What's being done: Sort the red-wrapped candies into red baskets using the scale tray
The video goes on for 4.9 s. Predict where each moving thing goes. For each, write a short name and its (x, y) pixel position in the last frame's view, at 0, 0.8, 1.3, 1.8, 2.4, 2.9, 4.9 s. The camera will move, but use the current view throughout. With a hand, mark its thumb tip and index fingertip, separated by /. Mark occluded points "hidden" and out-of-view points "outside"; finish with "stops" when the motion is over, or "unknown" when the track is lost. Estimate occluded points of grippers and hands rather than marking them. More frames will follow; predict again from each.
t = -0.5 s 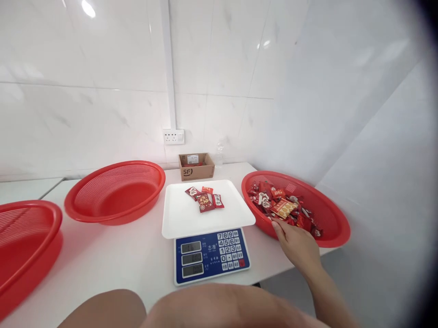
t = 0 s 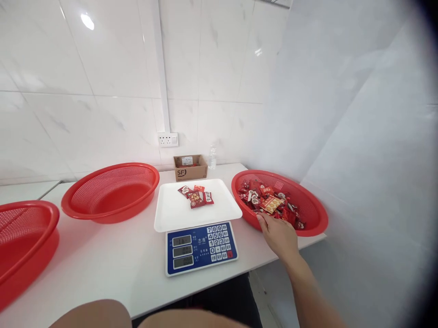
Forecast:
bunch of three red candies: (201, 197) (201, 197) (203, 194) (200, 200) (202, 194) (195, 196) (132, 199)
right hand: (260, 216)/(259, 215) (260, 215)/(259, 214) (260, 218)/(259, 215) (226, 208)/(222, 200) (207, 193)/(198, 185) (241, 195)/(239, 189) (249, 212)/(248, 207)

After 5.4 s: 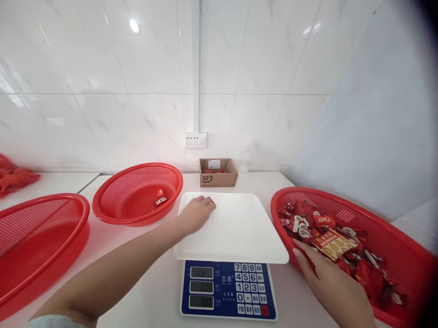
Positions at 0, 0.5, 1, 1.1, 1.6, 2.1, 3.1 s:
bunch of small red candies: hidden hidden hidden (297, 223) (244, 209) (229, 210) (225, 218)
left hand: (204, 210)/(214, 209) (161, 205)/(162, 201) (173, 225)/(173, 223) (172, 225)/(172, 223) (171, 224)/(173, 221) (169, 223)/(171, 220) (168, 222)/(171, 221)
right hand: (298, 251)/(294, 244) (301, 248)/(290, 233) (288, 233)/(289, 230) (292, 225)/(293, 223) (240, 209)/(241, 209) (231, 216)/(225, 201) (291, 231)/(283, 221)

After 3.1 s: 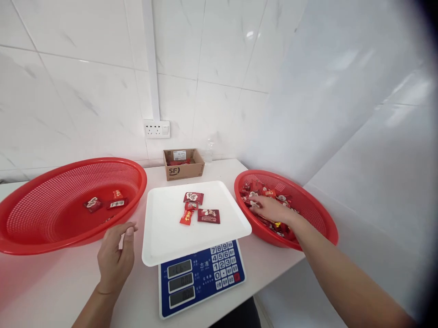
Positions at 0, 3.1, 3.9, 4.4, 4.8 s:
left hand: (131, 231)/(136, 227) (137, 201)/(141, 193) (198, 218)/(203, 202) (209, 227)/(206, 200) (197, 229)/(199, 213)

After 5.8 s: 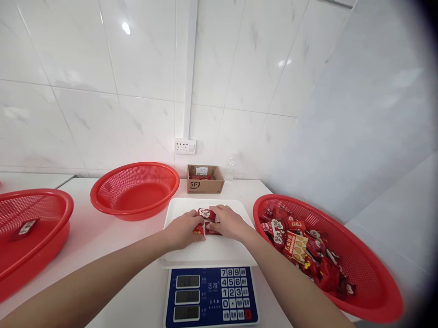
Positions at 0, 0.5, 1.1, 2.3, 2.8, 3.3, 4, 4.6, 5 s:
bunch of small red candies: (205, 220) (208, 222) (212, 224) (165, 175) (137, 198) stops
bunch of red and yellow candy packets: hidden hidden hidden hidden hidden hidden hidden (292, 211) (269, 201)
left hand: (204, 237)/(205, 229) (196, 231)/(201, 227) (213, 224)/(211, 220) (163, 172)/(163, 174) (150, 181)/(138, 173) (160, 210)/(159, 204) (153, 220)/(154, 217) stops
right hand: (208, 226)/(207, 212) (211, 217)/(208, 217) (212, 218)/(214, 221) (229, 201)/(225, 199) (281, 234)/(276, 220) (272, 248)/(271, 239) (262, 229)/(262, 220) (289, 208)/(286, 206) (266, 192)/(265, 192)

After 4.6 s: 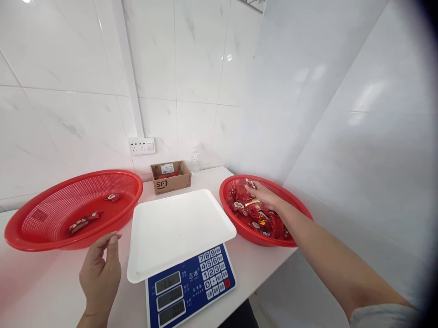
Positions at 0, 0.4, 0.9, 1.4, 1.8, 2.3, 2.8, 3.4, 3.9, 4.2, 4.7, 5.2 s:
bunch of red and yellow candy packets: (249, 187) (230, 184) (187, 205) (182, 221) (183, 220) (179, 222) (177, 220) (184, 221) (184, 221) (185, 220) (181, 220) (191, 222)
left hand: (115, 238)/(116, 234) (113, 237)/(115, 234) (111, 238)/(114, 235) (110, 238)/(113, 235) (110, 238)/(113, 235) (110, 239)/(114, 235) (109, 239)/(113, 236) (112, 238)/(115, 236) (168, 238)/(173, 229) (171, 236)/(177, 231) (176, 236)/(178, 220) (197, 227)/(188, 207)
right hand: (245, 185)/(244, 184) (225, 177)/(225, 177) (185, 195)/(185, 190) (184, 222)/(180, 211) (193, 211)/(184, 208) (175, 236)/(173, 216) (160, 241)/(162, 217) (230, 219)/(228, 203) (252, 221)/(248, 215) (251, 222)/(246, 214) (192, 244)/(186, 228) (230, 222)/(228, 211)

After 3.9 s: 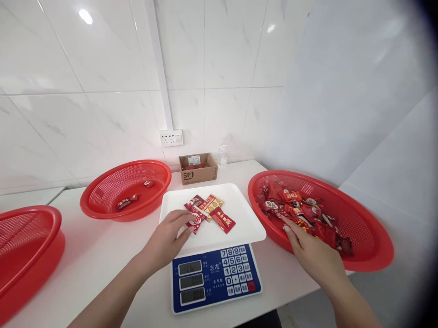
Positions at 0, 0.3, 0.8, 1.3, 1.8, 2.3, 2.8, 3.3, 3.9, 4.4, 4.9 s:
left hand: (190, 226)/(196, 219) (193, 226)/(200, 221) (198, 226)/(201, 211) (220, 221)/(211, 199) (221, 216)/(215, 199) (201, 204)/(199, 191) (201, 219)/(197, 195) (197, 213)/(192, 208) (197, 214)/(196, 198) (197, 213)/(198, 199) (198, 213)/(197, 202)
right hand: (287, 225)/(281, 216) (285, 226)/(279, 215) (214, 237)/(208, 220) (258, 222)/(256, 209) (266, 223)/(266, 213) (267, 223)/(266, 214) (268, 223)/(267, 214) (268, 223)/(267, 214) (240, 225)/(236, 213) (218, 222)/(214, 213) (215, 219)/(210, 213)

